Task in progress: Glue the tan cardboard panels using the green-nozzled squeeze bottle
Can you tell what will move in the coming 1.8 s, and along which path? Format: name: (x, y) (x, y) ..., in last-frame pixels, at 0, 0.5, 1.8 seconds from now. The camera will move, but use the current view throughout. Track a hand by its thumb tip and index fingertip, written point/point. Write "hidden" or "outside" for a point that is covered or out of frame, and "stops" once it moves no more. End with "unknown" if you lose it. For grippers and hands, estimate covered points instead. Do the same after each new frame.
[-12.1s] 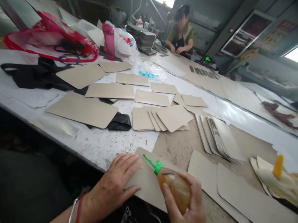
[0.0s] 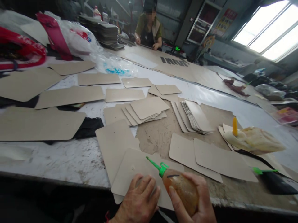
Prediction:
green-nozzled glue squeeze bottle: (180, 189) (153, 173) (204, 199)
large tan cardboard panel: (145, 177) (139, 173) (148, 177)
left hand: (162, 201)/(161, 190) (152, 191)/(158, 190) (158, 200)/(160, 190)
right hand: (174, 185)/(180, 175) (153, 173)/(159, 163) (197, 196)/(205, 188)

